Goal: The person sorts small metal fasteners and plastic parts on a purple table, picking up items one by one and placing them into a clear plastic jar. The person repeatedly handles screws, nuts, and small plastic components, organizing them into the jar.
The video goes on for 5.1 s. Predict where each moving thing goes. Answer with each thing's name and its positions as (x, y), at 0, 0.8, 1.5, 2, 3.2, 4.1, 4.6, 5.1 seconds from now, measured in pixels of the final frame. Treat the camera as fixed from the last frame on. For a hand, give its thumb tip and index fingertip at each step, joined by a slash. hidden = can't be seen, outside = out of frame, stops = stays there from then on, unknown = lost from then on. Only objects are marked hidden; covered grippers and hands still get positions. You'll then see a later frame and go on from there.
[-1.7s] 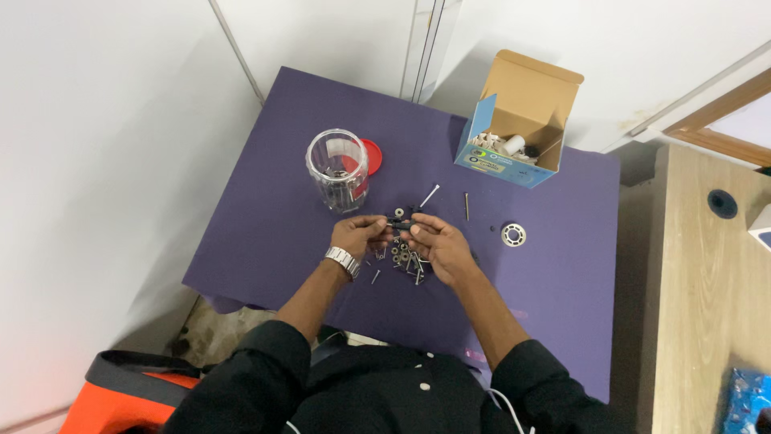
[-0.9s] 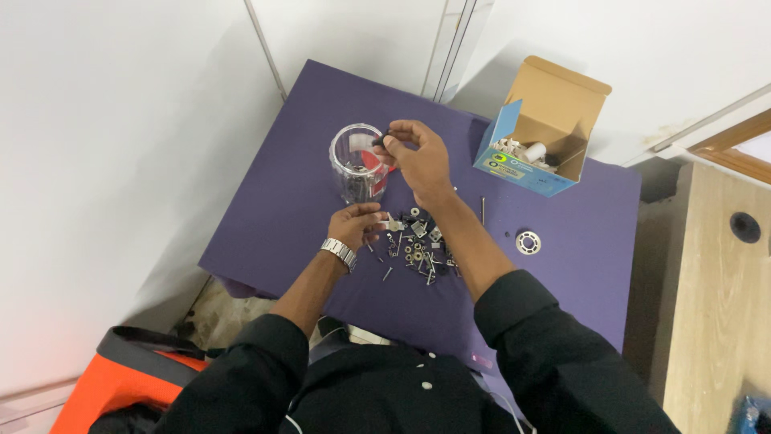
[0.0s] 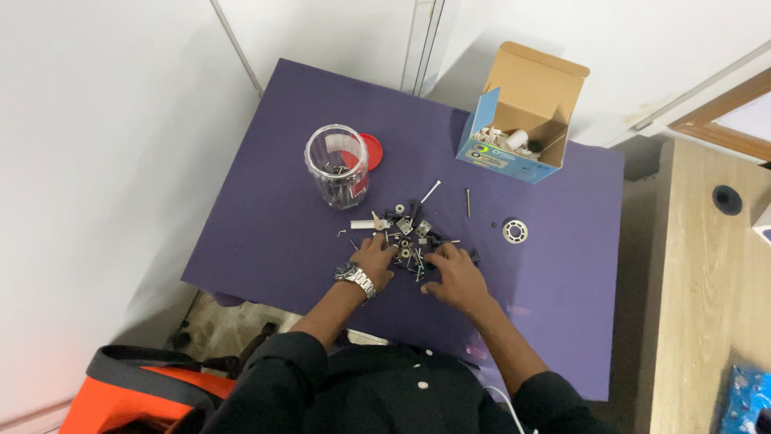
thin dark screw: hidden hidden hidden (446, 255) (420, 215) (381, 163) hidden hidden
left hand: (391, 277)/(397, 250) (380, 261)/(386, 256) (378, 260)/(386, 254) (375, 261)/(386, 254) (411, 221)/(411, 212) (372, 209)/(372, 198) (376, 231)/(378, 223) (382, 270)/(392, 250)
right hand: (425, 291)/(425, 256) (441, 268)/(438, 254) (448, 265)/(449, 255) (449, 259)/(449, 242) (430, 215)/(424, 216) (393, 168)/(387, 165) (383, 178)/(380, 171) (411, 275)/(412, 256)

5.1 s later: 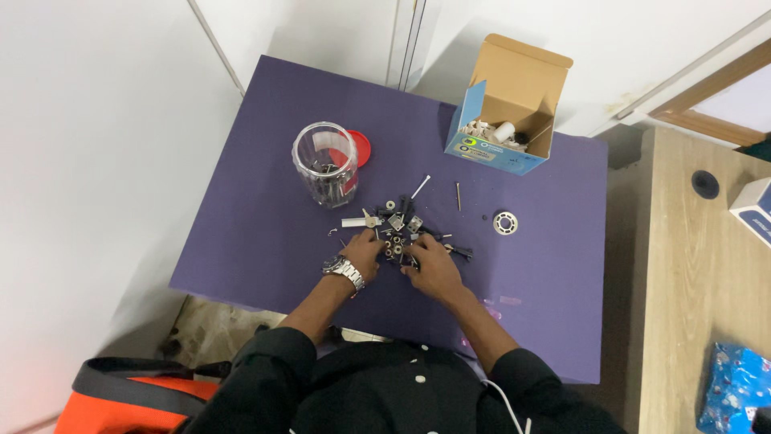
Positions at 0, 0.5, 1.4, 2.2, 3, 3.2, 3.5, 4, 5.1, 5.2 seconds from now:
small dark screw: hidden hidden hidden hidden hidden hidden hidden (416, 231) (414, 220) (412, 215)
left hand: (375, 267)/(385, 246) (372, 249)/(379, 249) (366, 248)/(375, 242) (368, 246)/(376, 242) (377, 238)/(385, 235) (376, 232)/(384, 231) (380, 236)/(386, 230) (391, 233)/(393, 226) (410, 221)/(409, 216) (410, 219)/(409, 215)
right hand: (405, 271)/(405, 252) (411, 252)/(410, 249) (411, 253)/(404, 248) (412, 251)/(406, 247) (411, 247)/(406, 244) (409, 248)/(406, 242) (411, 246)/(405, 243) (418, 234)/(414, 228) (416, 218)/(416, 212) (418, 214)/(416, 208)

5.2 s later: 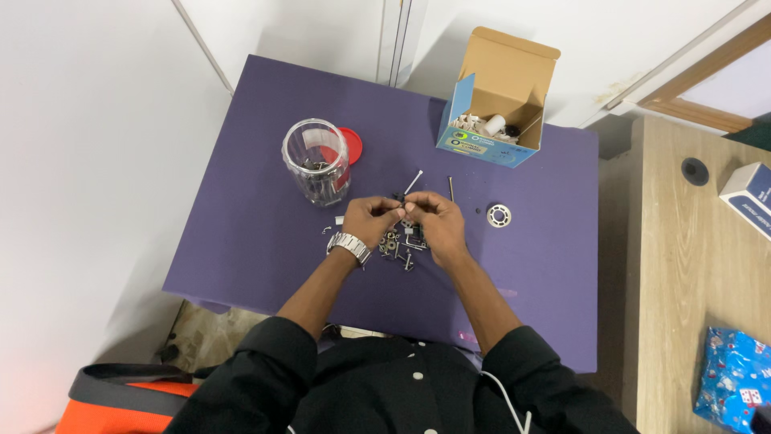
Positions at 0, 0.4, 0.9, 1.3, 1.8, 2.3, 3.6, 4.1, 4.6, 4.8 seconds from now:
small dark screw: (402, 207) (402, 198) (401, 203) (401, 212) (402, 220) (398, 223) (352, 170) (331, 148) hidden hidden
left hand: (400, 211)/(399, 208) (402, 210)/(397, 198) (401, 212)/(397, 201) (399, 214)/(397, 215) (401, 223)/(396, 219) (394, 216)/(390, 228) (348, 229)/(353, 217) (336, 227)/(339, 217) (343, 217)/(344, 210) (352, 207)/(354, 198)
right hand: (408, 206)/(406, 200) (412, 204)/(409, 190) (406, 207)/(403, 198) (404, 215)/(401, 211) (405, 223)/(407, 221) (401, 227)/(401, 227) (360, 175)/(355, 166) (336, 151)/(333, 146) (368, 178)/(367, 170) (369, 223)/(364, 213)

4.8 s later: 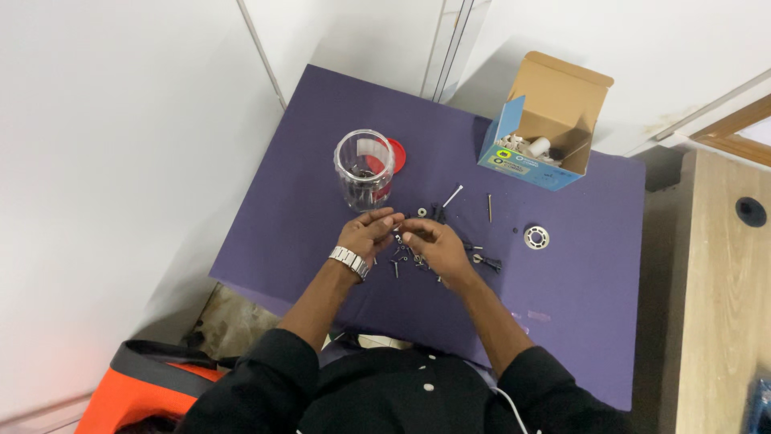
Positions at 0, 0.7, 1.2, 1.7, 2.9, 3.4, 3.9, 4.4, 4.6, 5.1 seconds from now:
left hand: (388, 218)/(391, 210) (390, 224)/(394, 214) (400, 229)/(401, 227) (394, 229)/(399, 236) (400, 226)/(404, 230) (404, 218)/(408, 221) (411, 219)/(414, 224) (405, 220)/(410, 222) stops
right hand: (405, 236)/(400, 225) (420, 236)/(418, 228) (419, 237)/(417, 229) (414, 242)/(407, 236) (409, 241)/(406, 247) (412, 235)/(403, 241) (416, 237)/(410, 242) (412, 240)/(408, 244) stops

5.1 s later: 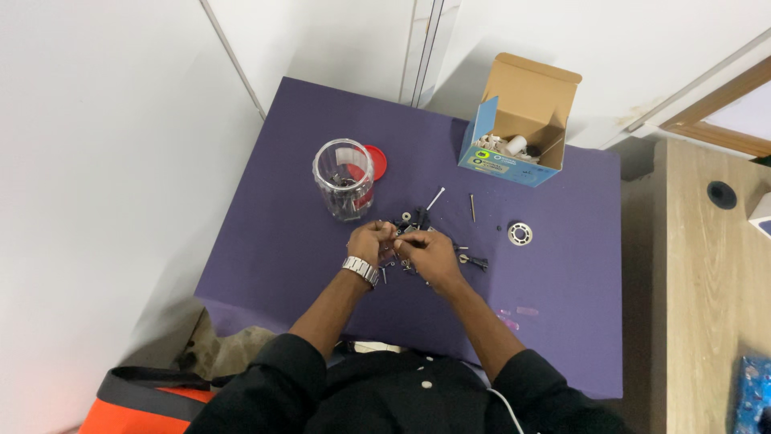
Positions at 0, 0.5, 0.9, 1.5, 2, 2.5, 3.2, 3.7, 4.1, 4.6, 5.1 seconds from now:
small silver screw: (396, 237) (405, 211) (354, 160) hidden hidden hidden hidden hidden hidden hidden hidden
silver machine screw: hidden hidden hidden hidden hidden (439, 254) (432, 268) hidden hidden hidden (439, 252)
left hand: (389, 222)/(393, 227) (383, 224)/(388, 227) (388, 254)/(388, 251) (399, 279)/(407, 255) (389, 263)/(399, 256) (389, 259)/(395, 257) (415, 269)/(421, 258) (413, 277)/(423, 264) (418, 266)/(427, 260) (426, 263)/(429, 254) (418, 247)/(420, 245)
right hand: (398, 245)/(395, 244) (408, 204)/(404, 203) (361, 162)/(361, 153) (424, 279)/(430, 253) (427, 273)/(428, 264) (459, 241)/(441, 238) (431, 274)/(435, 264) (431, 283)/(432, 269) (443, 271)/(436, 266) (441, 282)/(440, 277) (443, 252)/(440, 251)

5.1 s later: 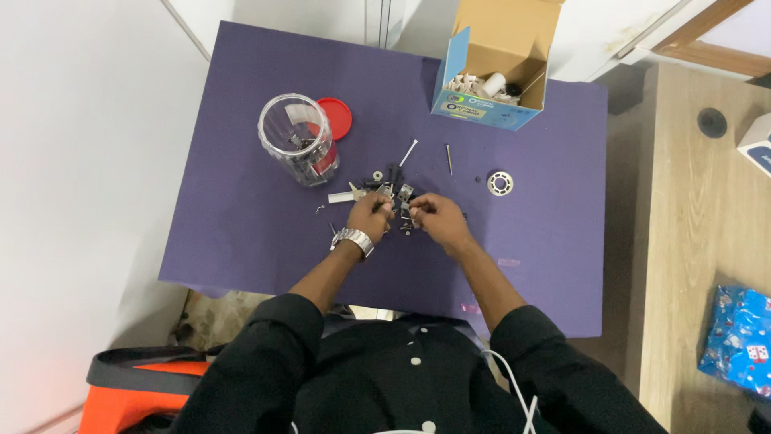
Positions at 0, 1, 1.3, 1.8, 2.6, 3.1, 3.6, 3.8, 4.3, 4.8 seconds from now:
long dark metal screw: (448, 159) (448, 159) (448, 159) (448, 159) (448, 159) (448, 159) (448, 159) (456, 157) (450, 181) (431, 200)
silver machine screw: (410, 210) (413, 203) (397, 198) (308, 130) hidden hidden hidden hidden hidden hidden
left hand: (389, 206)/(391, 203) (384, 191)/(390, 181) (377, 189)/(384, 183) (358, 204)/(359, 198) (371, 231)/(381, 218) (379, 236)/(393, 217) (380, 233)/(389, 222) (381, 233)/(391, 226) stops
right hand: (413, 209)/(411, 209) (425, 186)/(412, 190) (401, 191)/(395, 190) (322, 130)/(305, 122) (396, 189)/(396, 175) (432, 235)/(434, 210) (452, 182)/(450, 167) (451, 182)/(448, 169) (457, 190)/(458, 178) (434, 205)/(430, 187)

